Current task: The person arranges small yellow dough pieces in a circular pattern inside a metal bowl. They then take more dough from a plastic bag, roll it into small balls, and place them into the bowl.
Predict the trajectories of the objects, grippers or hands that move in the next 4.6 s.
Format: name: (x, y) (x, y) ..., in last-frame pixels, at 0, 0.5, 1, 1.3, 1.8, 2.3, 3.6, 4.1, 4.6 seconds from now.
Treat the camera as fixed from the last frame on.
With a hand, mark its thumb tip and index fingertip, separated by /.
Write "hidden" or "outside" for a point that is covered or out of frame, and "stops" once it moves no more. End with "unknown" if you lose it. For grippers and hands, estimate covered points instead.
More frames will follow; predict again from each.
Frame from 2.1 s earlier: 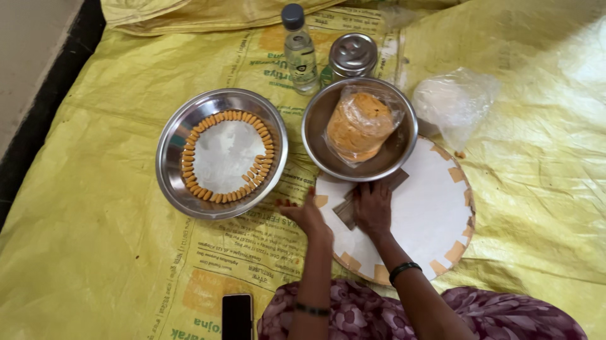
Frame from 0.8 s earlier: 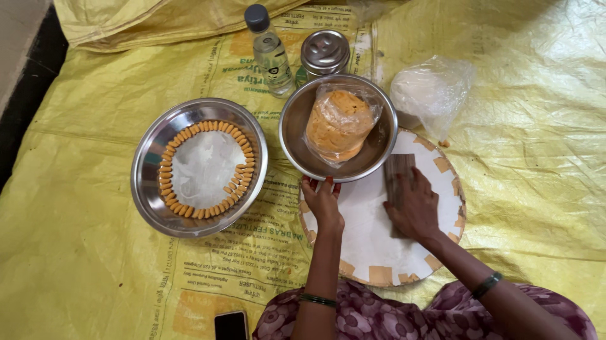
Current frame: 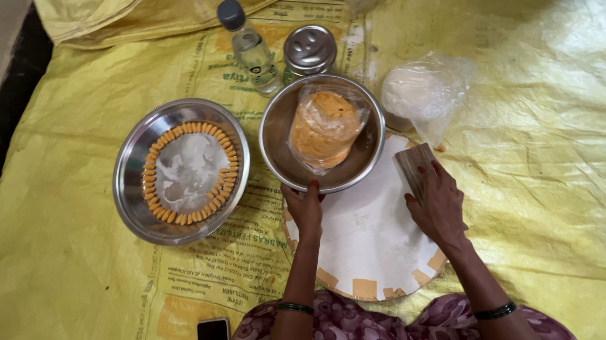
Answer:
deep steel mixing bowl: (322, 134) (339, 161) (344, 184) (351, 202) (351, 212) stops
plastic bag of yellow dough: (327, 127) (346, 153) (351, 176) (365, 190) (359, 196) stops
grooved wooden board: (428, 187) (444, 201) stops
left hand: (316, 181)/(290, 173) (311, 207)/(299, 194) (300, 217)/(285, 221) (347, 195)/(337, 177) (379, 221)/(371, 191) (375, 228)/(378, 212) (385, 215)/(378, 196) (385, 213)/(380, 199) (388, 210)/(381, 202)
right hand: (408, 199)/(423, 167) (389, 218)/(371, 206) (382, 237)/(370, 238) (381, 266)/(372, 260) (389, 206)/(385, 190) (393, 206)/(385, 199) (390, 202)/(384, 196) (395, 202)/(386, 194) (393, 193)/(390, 189)

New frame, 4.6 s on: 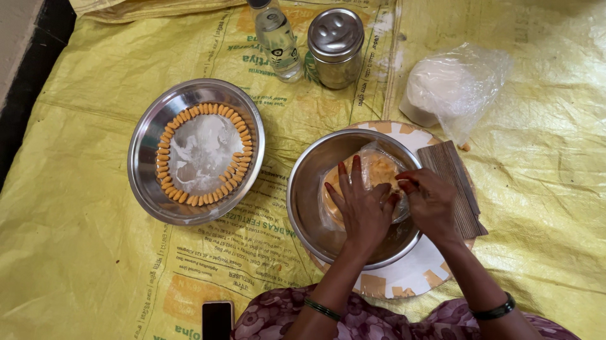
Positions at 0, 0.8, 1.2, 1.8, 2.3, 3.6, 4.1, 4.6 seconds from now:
small pinch of dough: hidden hidden hidden (390, 187) (380, 186) (404, 181) (407, 181) (408, 183)
left hand: (395, 199)/(388, 191) (362, 209)/(337, 170) (359, 223)/(330, 178) (378, 194)/(385, 178) (380, 185)/(379, 179) (387, 187)/(389, 181) (379, 193)/(385, 178) (382, 185)/(389, 173)
right hand: (402, 182)/(399, 177) (419, 182)/(419, 177) (415, 180)/(416, 174) (397, 195)/(401, 181) (385, 194)/(385, 180) (410, 180)/(408, 167) (416, 179)/(400, 174) (407, 180)/(396, 179)

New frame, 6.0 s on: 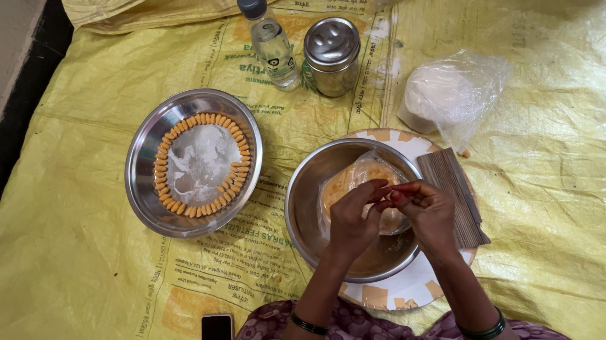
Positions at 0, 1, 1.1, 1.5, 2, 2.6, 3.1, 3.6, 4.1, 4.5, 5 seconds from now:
left hand: (386, 200)/(385, 180) (378, 195)/(373, 185) (379, 195)/(374, 184) (380, 194)/(368, 179) (384, 197)/(373, 181) (372, 189)/(371, 179) (386, 194)/(388, 190) (388, 204)/(394, 205) (374, 193)/(381, 195) (371, 194)/(378, 195) (384, 203)/(384, 197)
right hand: (394, 196)/(394, 188) (396, 194)/(390, 187) (389, 200)/(389, 187) (391, 198)/(390, 187) (390, 196)/(388, 185) (399, 192)/(391, 186) (393, 198)/(391, 185) (399, 199)/(397, 195) (431, 250)/(430, 237) (447, 255)/(452, 242) (390, 214)/(384, 197)

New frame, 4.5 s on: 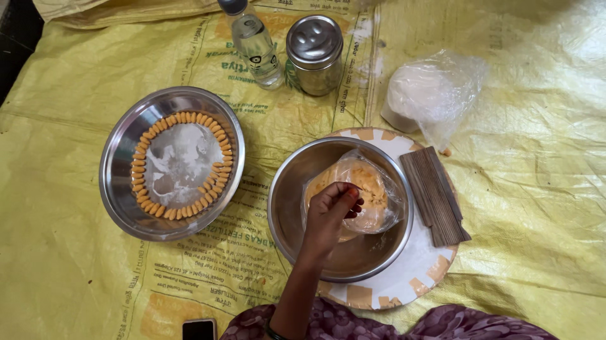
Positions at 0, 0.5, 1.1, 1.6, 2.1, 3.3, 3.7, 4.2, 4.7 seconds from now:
plastic bag of yellow dough: (353, 195) (353, 195) (352, 200) (355, 205) (352, 209) (343, 206) (341, 203) (336, 203) (335, 200)
left hand: (352, 191)/(359, 193) (365, 200)/(365, 194) (373, 228)/(347, 177) (374, 229)/(351, 180) (369, 229)/(352, 179) (359, 236)/(345, 183) (359, 234)/(345, 193) (358, 223)/(354, 211) (356, 225)/(351, 210)
right hand: (427, 250)/(431, 237) (371, 211)/(364, 195) (369, 205)/(363, 190) (367, 228)/(364, 195) (371, 219)/(361, 200) (359, 222)/(352, 201) (373, 191)/(369, 182) (372, 204)/(363, 194) (369, 197)/(365, 191)

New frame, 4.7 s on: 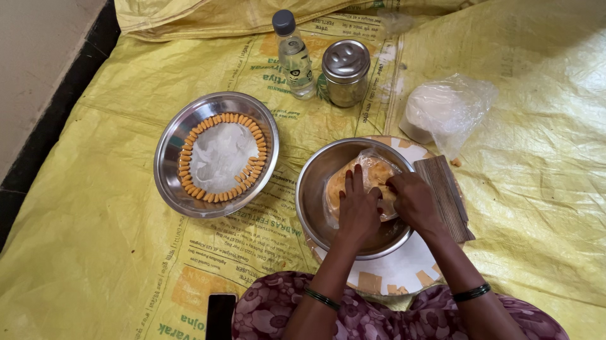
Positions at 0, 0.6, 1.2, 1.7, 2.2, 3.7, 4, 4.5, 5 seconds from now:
left hand: (379, 210)/(376, 197) (388, 180)/(390, 167) (390, 179)/(391, 173) (392, 182)/(386, 169) (388, 183)/(386, 164) (390, 183)/(379, 164) (387, 180)/(375, 163) (387, 179)/(371, 157) (360, 161)/(371, 147)
right hand: (392, 187)/(389, 183) (405, 179)/(401, 171) (400, 182)/(401, 173) (398, 180)/(398, 173) (396, 184)/(395, 172) (394, 186)/(394, 177) (399, 182)/(393, 177) (397, 182)/(391, 176) (382, 188)/(380, 178)

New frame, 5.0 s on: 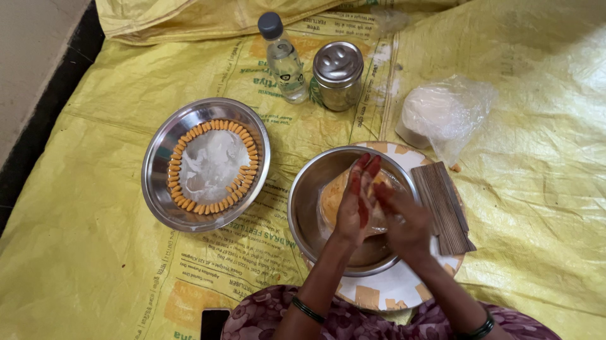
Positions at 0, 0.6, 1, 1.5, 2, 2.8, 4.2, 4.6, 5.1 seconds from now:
left hand: (354, 174)/(366, 156) (315, 178)/(353, 153) stops
right hand: (379, 201)/(376, 189) (365, 217)/(361, 193) (368, 212)/(364, 187) (361, 220)/(357, 194) (362, 224)/(355, 198) (364, 215)/(360, 191) (359, 230)/(355, 198) (357, 228)/(354, 195) (358, 224)/(359, 187)

